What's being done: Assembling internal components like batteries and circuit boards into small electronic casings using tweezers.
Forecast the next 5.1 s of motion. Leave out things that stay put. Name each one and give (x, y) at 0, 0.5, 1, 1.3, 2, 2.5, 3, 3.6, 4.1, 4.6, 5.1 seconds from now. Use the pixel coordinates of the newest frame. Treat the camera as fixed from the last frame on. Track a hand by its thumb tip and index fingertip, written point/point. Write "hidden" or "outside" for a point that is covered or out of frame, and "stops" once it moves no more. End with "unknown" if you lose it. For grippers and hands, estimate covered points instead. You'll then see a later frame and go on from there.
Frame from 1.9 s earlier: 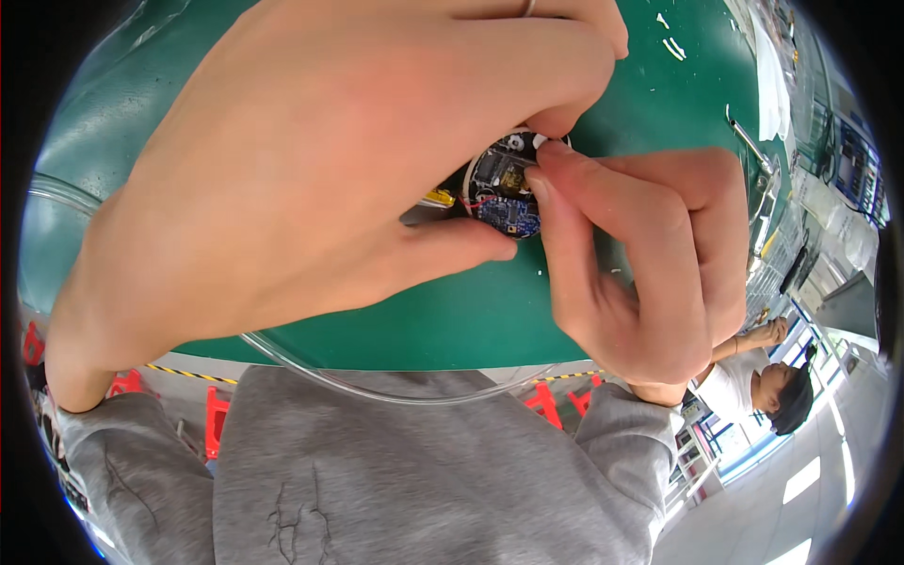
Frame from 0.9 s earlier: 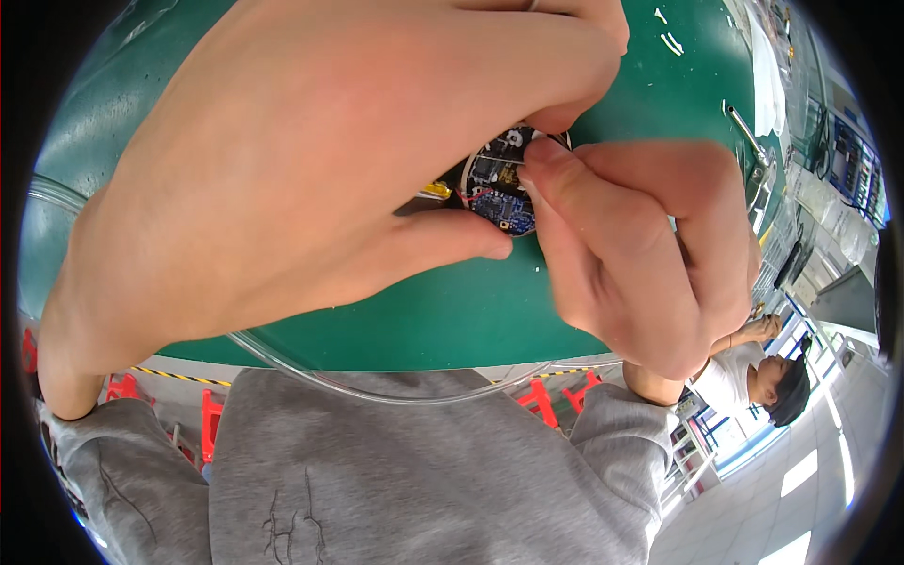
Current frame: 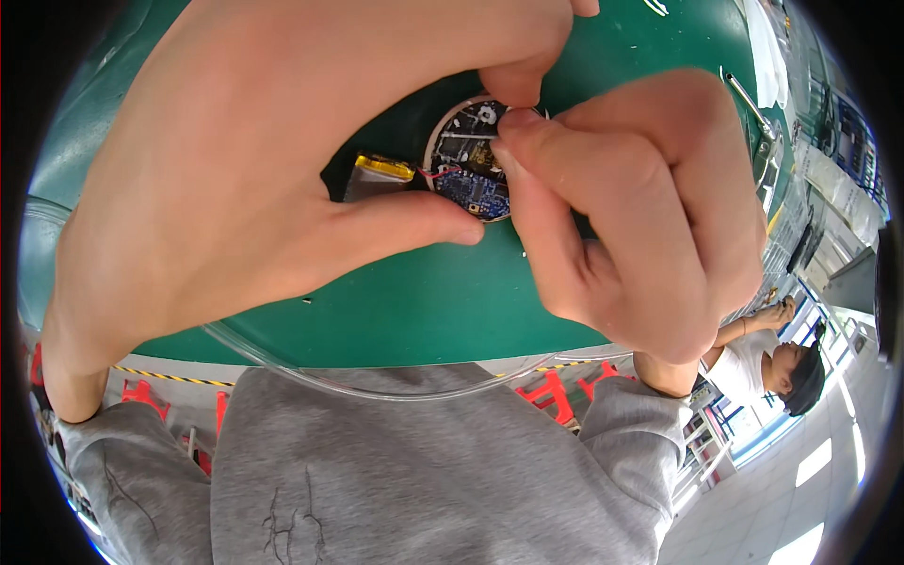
round rose-gold watch casing with circuit board and attached battery: (477, 158) (479, 158) (484, 154) (490, 157) (485, 156) (548, 179) (858, 429) (176, 380) (186, 310) (198, 268) (203, 269)
flat pointed metal pick: (475, 137) (482, 139) (483, 123) (492, 134) (486, 134) (613, 43) (646, 46) (683, 53) stops
silver air blow gun with clear hose: (768, 153) (768, 153) (768, 153) (768, 153) (768, 153) (768, 153) (761, 121) (338, 544) (172, 472) (201, 317) (203, 318)
left hand: (298, 203)/(298, 148) (272, 194)/(268, 139) (243, 182)/(237, 130) (252, 193)/(247, 139) (230, 218)/(221, 165) unknown
right hand: (520, 140)/(527, 118) (532, 130)/(528, 111) (543, 116)/(538, 112) (542, 119)/(543, 125) (541, 118)/(540, 127) (690, 106)/(681, 65) (759, 153)/(770, 141) (427, 508)/(376, 455) (198, 431)/(165, 422) (227, 307)/(211, 288) (228, 309)/(217, 293)

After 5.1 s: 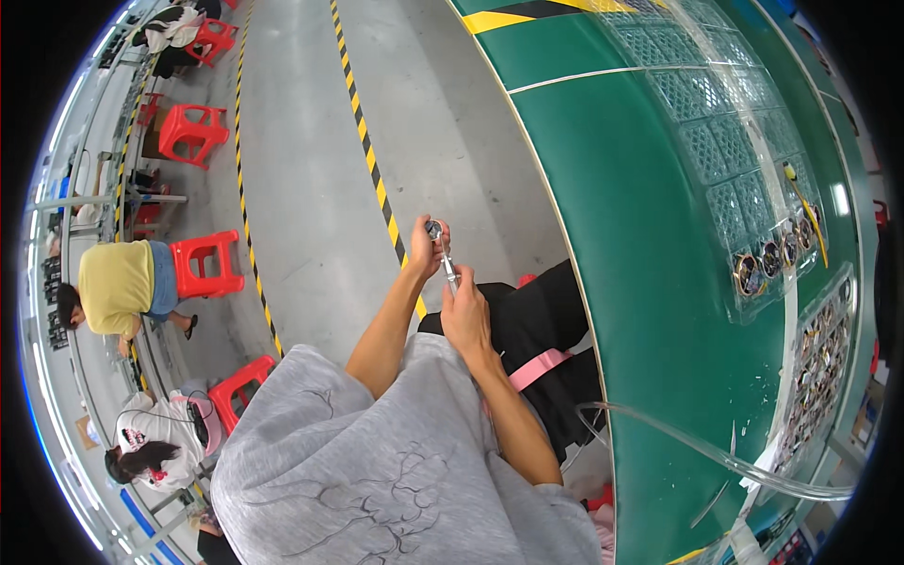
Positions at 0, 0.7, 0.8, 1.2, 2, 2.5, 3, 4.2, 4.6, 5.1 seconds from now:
round rose-gold watch casing with circuit board and attached battery: (434, 230) (428, 235) (434, 237) (425, 239) (454, 316) (700, 436) (713, 419) (696, 426) stops
flat pointed metal pick: (733, 439) (733, 439) (733, 439) (733, 439) (733, 439) (733, 439) (733, 439) (693, 430) (693, 435) (694, 428)
silver air blow gun with clear hose: (449, 271) (444, 274) (450, 274) (549, 446) (699, 545) (727, 517) stops
metal tweezers: (710, 504) (710, 504) (710, 504) (710, 504) (710, 504) (710, 504) (764, 448) (763, 439) stops
left hand: (427, 216)/(443, 232) (424, 218)/(438, 239) (427, 218)/(441, 240) (427, 223)/(434, 241) (485, 309)/(469, 318) (718, 442)/(704, 432) (715, 429)/(737, 425) (684, 420)/(719, 414) (685, 429)/(714, 413) (686, 439)/(715, 415)
right hand: (447, 287)/(455, 271) (446, 292)/(452, 273) (448, 295)/(454, 275) (535, 481)/(552, 436) (693, 540)/(696, 536) (727, 499)/(732, 502) (754, 448)/(760, 448) (689, 430)/(707, 432) (687, 435)/(707, 435) (694, 429)/(705, 432)

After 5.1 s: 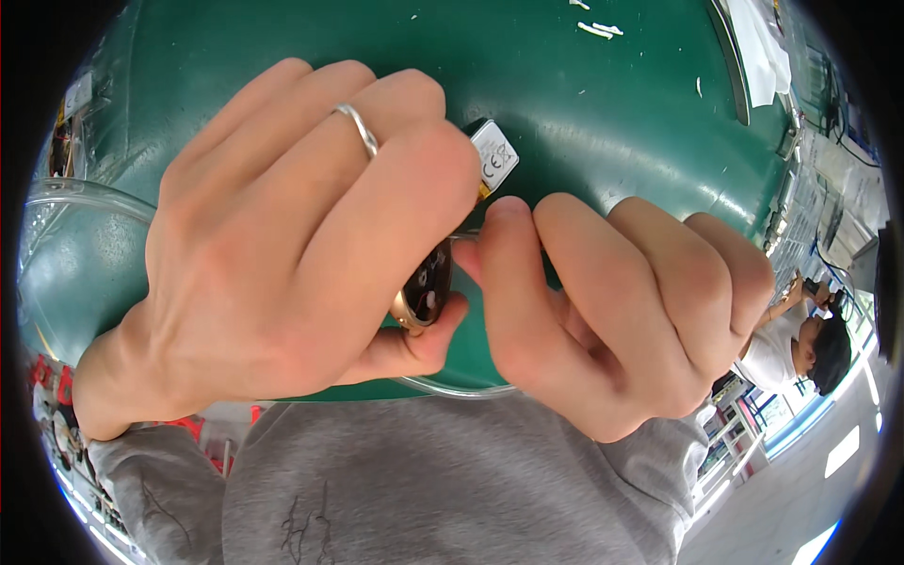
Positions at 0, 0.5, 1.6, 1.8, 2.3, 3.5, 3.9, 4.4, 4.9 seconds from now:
round rose-gold watch casing with circuit board and attached battery: (424, 282) (409, 246) (407, 245) (414, 235) (407, 250) (429, 195) (465, 199) (413, 223) (414, 220)
flat pointed metal pick: (465, 234) hidden hidden hidden (451, 249) (508, 186) (546, 197) (632, 227) (613, 290)
left hand: (482, 270)/(439, 180) (407, 212)/(405, 141) (450, 275)/(422, 166) (421, 274)/(429, 177) (413, 262)/(436, 165) (347, 246)/(405, 132) (217, 224)/(207, 151) (375, 253)/(395, 105) (401, 252)/(431, 123)

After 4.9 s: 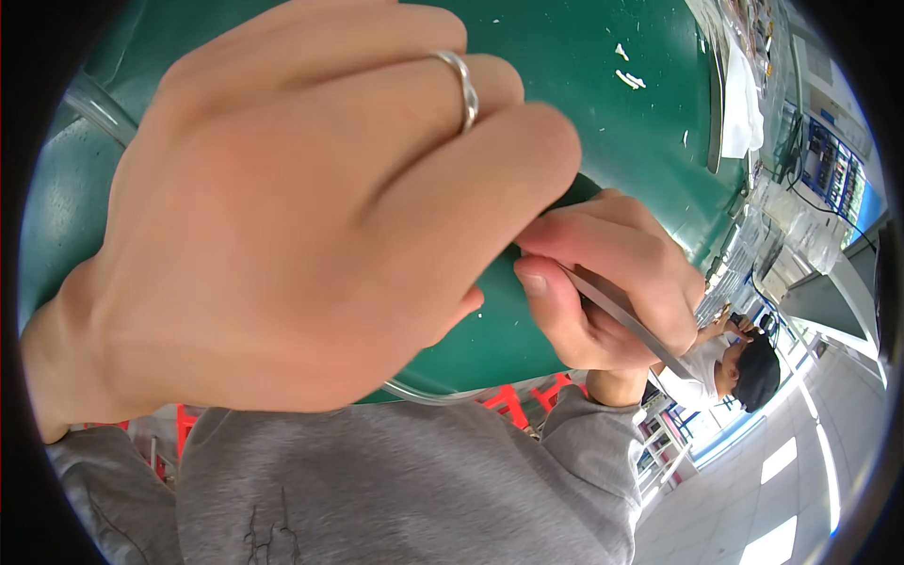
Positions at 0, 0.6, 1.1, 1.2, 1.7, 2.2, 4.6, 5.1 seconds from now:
flat pointed metal pick: (614, 311) (599, 319) (589, 321) (579, 324) (545, 363) hidden (571, 333) (595, 332)
left hand: (453, 266)/(541, 172) (447, 275)/(524, 177) (419, 229)/(516, 155) (418, 239)/(510, 157) (395, 242)/(490, 156) (376, 241)/(478, 170) (412, 255)/(492, 179) (422, 272)/(497, 208)
right hand: (509, 253)/(546, 222) (513, 250)/(537, 230) (507, 253)/(534, 231) (497, 265)/(520, 237) (482, 266)/(501, 245) (470, 297)/(495, 283) (469, 264)/(512, 254) (506, 261)/(509, 239)

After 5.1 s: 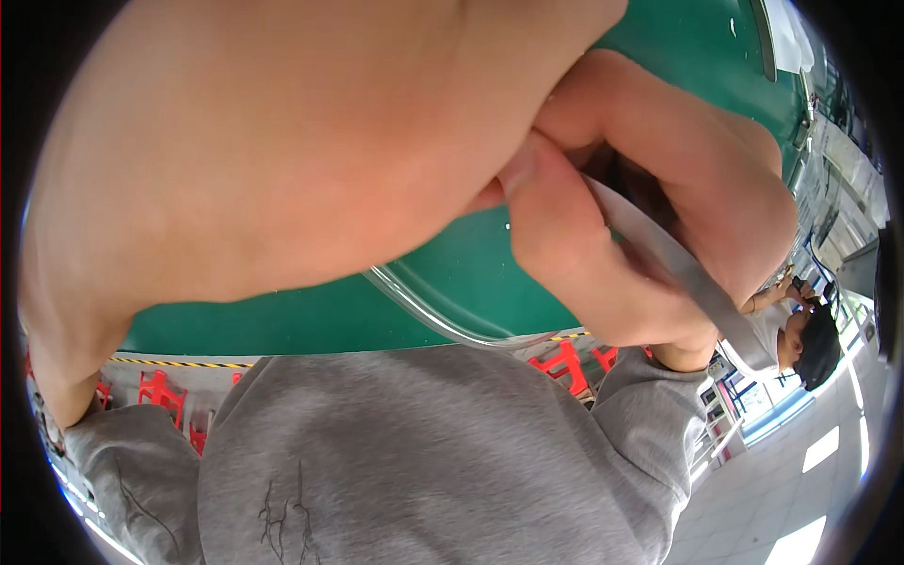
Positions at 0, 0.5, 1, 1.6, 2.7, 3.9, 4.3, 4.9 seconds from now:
round rose-gold watch casing with circuit board and attached battery: hidden (465, 152) (456, 122) (445, 124) hidden hidden hidden hidden
flat pointed metal pick: (657, 251) (622, 240) (612, 238) (621, 243) (654, 354) (664, 341) (670, 348) (674, 352)
left hand: (416, 183)/(493, 80) (414, 183)/(488, 82) (430, 188)/(501, 95) (419, 184)/(485, 88) (387, 172)/(433, 73) (379, 169)/(423, 62) (377, 170)/(421, 63) (366, 175)/(409, 63)
right hand: (523, 155)/(521, 124) (523, 155)/(521, 130) (509, 159)/(528, 146) (496, 167)/(515, 136) (486, 187)/(510, 165) (510, 196)/(524, 162) (507, 210)/(522, 168) (531, 214)/(522, 169)

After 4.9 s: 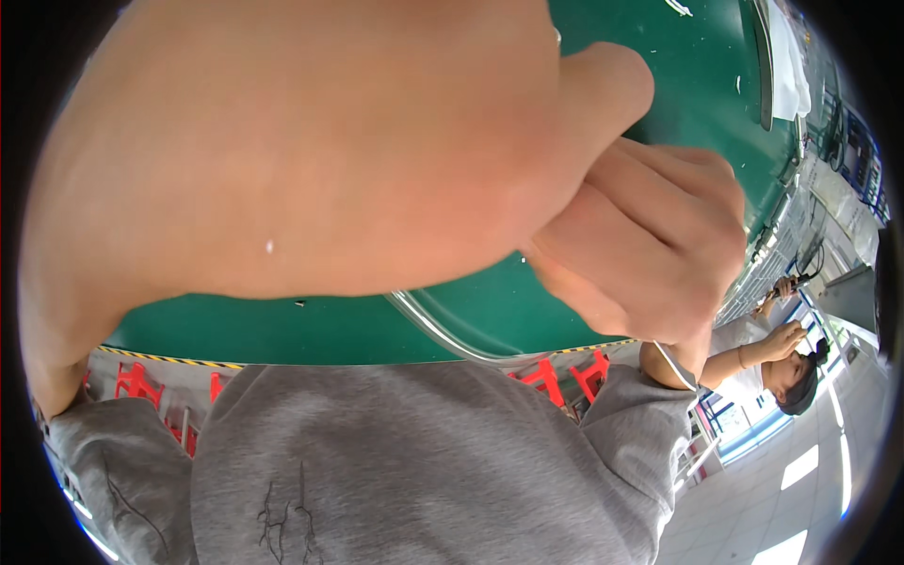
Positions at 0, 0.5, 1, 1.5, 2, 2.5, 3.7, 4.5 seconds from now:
flat pointed metal pick: (672, 364) (622, 316) (602, 321) (602, 324) (601, 326) (598, 327) (684, 209) (653, 214)
left hand: (411, 189)/(475, 91) (452, 172)/(508, 90) (478, 189)/(506, 81) (503, 207)/(520, 91) (514, 214)/(522, 89) (515, 225)/(518, 89) (397, 180)/(526, 61) (373, 236)/(476, 50)
right hand: (553, 239)/(555, 201) (516, 216)/(541, 194) (517, 211)/(524, 199) (520, 212)/(520, 197) (532, 218)/(528, 204) (535, 215)/(530, 211) (672, 195)/(634, 122) (627, 264)/(589, 139)

